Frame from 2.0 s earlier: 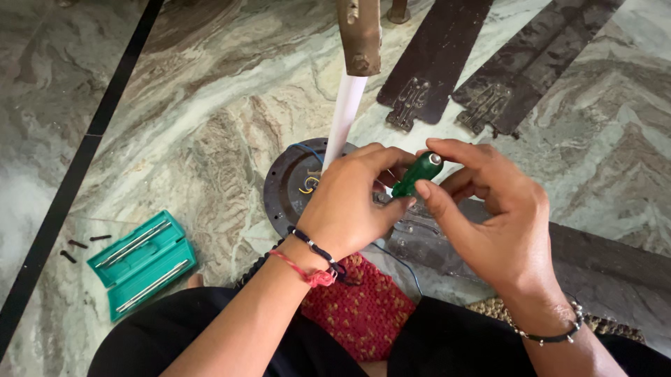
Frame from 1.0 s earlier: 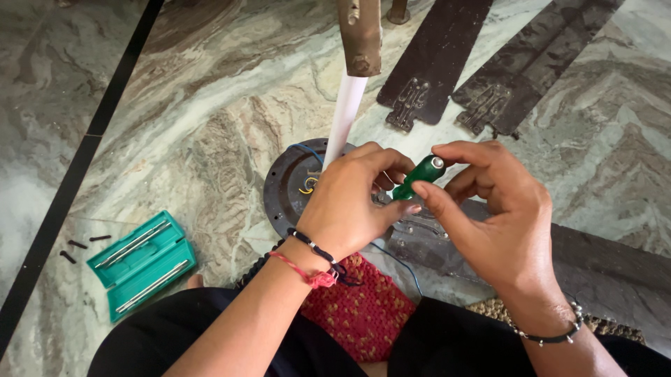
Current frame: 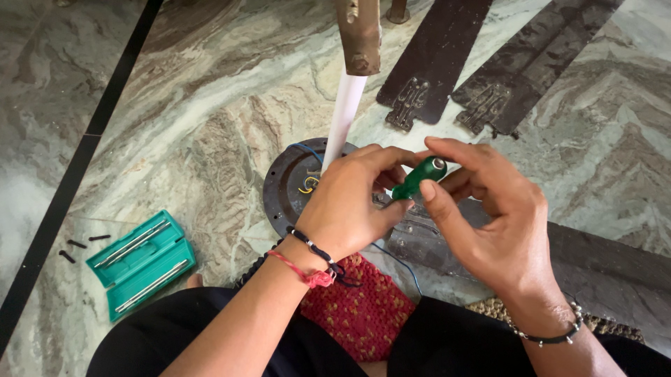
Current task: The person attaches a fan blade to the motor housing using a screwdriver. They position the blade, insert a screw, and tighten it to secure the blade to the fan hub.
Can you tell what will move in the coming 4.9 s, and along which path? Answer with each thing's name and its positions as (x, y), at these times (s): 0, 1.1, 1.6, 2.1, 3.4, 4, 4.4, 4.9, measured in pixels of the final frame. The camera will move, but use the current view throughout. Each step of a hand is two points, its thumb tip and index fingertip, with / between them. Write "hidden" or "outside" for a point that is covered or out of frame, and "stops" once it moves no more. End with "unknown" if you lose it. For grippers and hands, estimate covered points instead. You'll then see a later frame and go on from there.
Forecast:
left hand: (407, 204)/(420, 162) (408, 203)/(420, 155) (414, 210)/(410, 172) (409, 203)/(419, 157) (406, 202)/(413, 158) (405, 204)/(410, 169) (407, 202)/(418, 163) (407, 206)/(408, 172)

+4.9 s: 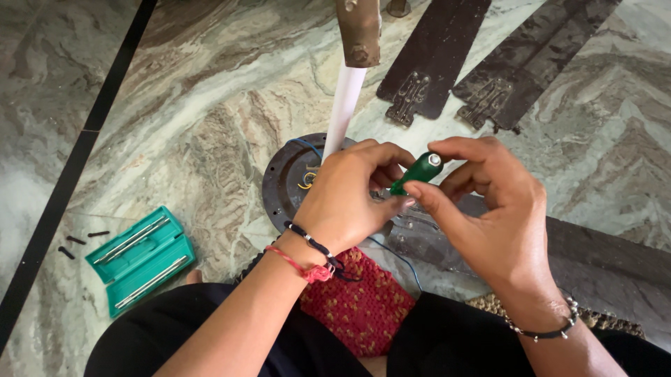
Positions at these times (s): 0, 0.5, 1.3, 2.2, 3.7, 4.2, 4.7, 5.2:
left hand: (409, 202)/(410, 168) (405, 199)/(421, 160) (410, 205)/(406, 169) (409, 203)/(405, 174) (405, 200)/(403, 174) (412, 204)/(392, 180) (409, 199)/(410, 170) (413, 204)/(409, 178)
right hand: (414, 188)/(438, 149) (422, 181)/(434, 138) (417, 184)/(429, 146) (425, 182)/(431, 129) (430, 174)/(426, 131) (429, 175)/(430, 137) (422, 177)/(429, 135) (415, 183)/(436, 138)

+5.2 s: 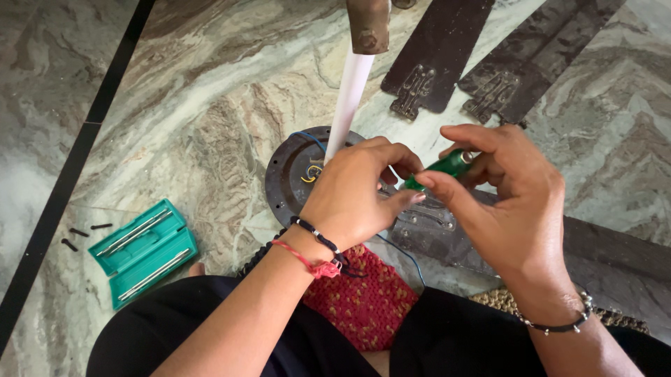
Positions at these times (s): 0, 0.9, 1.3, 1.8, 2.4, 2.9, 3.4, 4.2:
green-handled screwdriver: (431, 174) (420, 165) (424, 166) (425, 173) (423, 170) (424, 175) (418, 165) (417, 171)
left hand: (419, 200)/(416, 173) (412, 193)/(411, 168) (406, 193)/(421, 158) (415, 204)/(412, 172) (413, 197)/(421, 161) (417, 201)/(414, 172) (401, 192)/(422, 149) (413, 199)/(410, 168)
right hand: (422, 177)/(445, 132) (438, 165)/(449, 117) (438, 168)/(449, 128) (425, 175)/(454, 144) (432, 170)/(444, 134) (418, 186)/(454, 148) (437, 171)/(440, 132) (425, 176)/(437, 129)

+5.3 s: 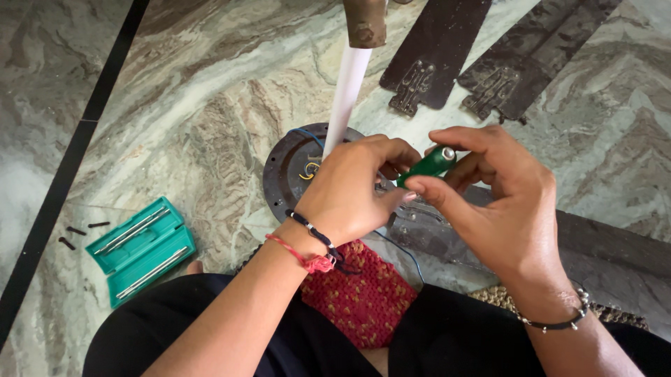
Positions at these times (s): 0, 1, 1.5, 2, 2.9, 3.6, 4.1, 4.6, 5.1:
left hand: (409, 195)/(414, 164) (417, 202)/(422, 164) (416, 196)/(413, 164) (404, 188)/(416, 147) (407, 195)/(416, 170) (417, 206)/(408, 169) (418, 205)/(409, 171) (419, 204)/(409, 173) (412, 193)/(418, 157)
right hand: (414, 183)/(437, 139) (421, 176)/(448, 145) (416, 179)/(441, 144) (423, 176)/(430, 131) (428, 173)/(428, 127) (419, 176)/(432, 136) (422, 176)/(433, 135) (415, 178)/(448, 154) (425, 171)/(439, 135)

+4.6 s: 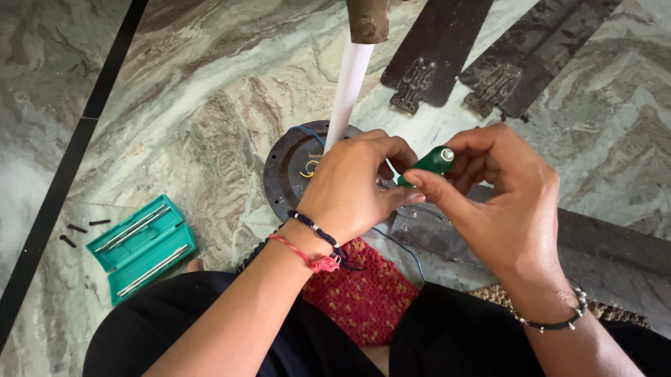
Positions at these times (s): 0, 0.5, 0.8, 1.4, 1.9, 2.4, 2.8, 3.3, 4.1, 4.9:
green-handled screwdriver: (421, 169) (421, 165) (419, 167) (417, 169) (411, 176) (416, 185) (436, 181) (431, 184) (370, 211) (414, 177)
left hand: (420, 202)/(409, 170) (412, 190)/(418, 154) (415, 202)/(409, 165) (418, 192)/(418, 152) (367, 195)/(376, 190) (361, 207)/(368, 201) (367, 206)/(371, 190) (363, 204)/(366, 200) (371, 201)/(369, 198) (365, 201)/(370, 192)
right hand: (415, 175)/(448, 151) (425, 168)/(440, 132) (424, 170)/(441, 141) (415, 175)/(424, 136) (423, 178)/(409, 138) (418, 184)/(419, 152) (456, 176)/(451, 131) (459, 160)/(458, 126) (395, 206)/(369, 160) (417, 171)/(424, 135)

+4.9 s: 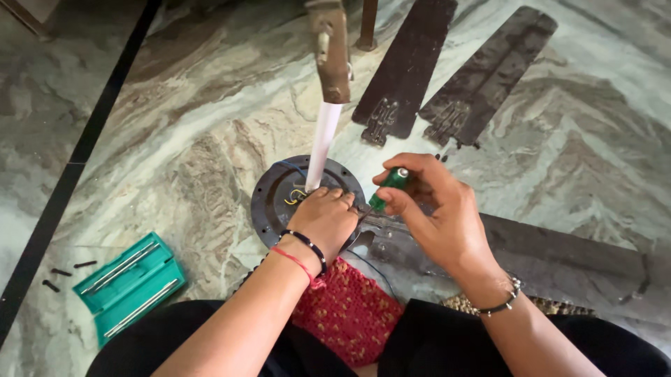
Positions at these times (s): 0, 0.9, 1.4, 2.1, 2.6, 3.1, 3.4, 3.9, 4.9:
green-handled screwdriver: (384, 195) (385, 191) (384, 192) (386, 193) (379, 200) (368, 202) (368, 201) (374, 198) (374, 198)
left hand: (345, 221)/(349, 214) (347, 223)/(350, 214) (348, 222)/(351, 214) (344, 251)/(355, 221) (369, 221)/(366, 217) (367, 228)/(360, 215) (367, 228)/(361, 215) (367, 227)/(361, 220) (349, 238)/(348, 217)
right hand: (386, 190)/(389, 163) (376, 191)/(390, 162) (386, 190)/(381, 162) (390, 197)/(383, 167) (386, 204)/(374, 174) (367, 214)/(367, 183) (367, 217)/(366, 187) (374, 208)/(370, 174) (378, 203)/(374, 171)

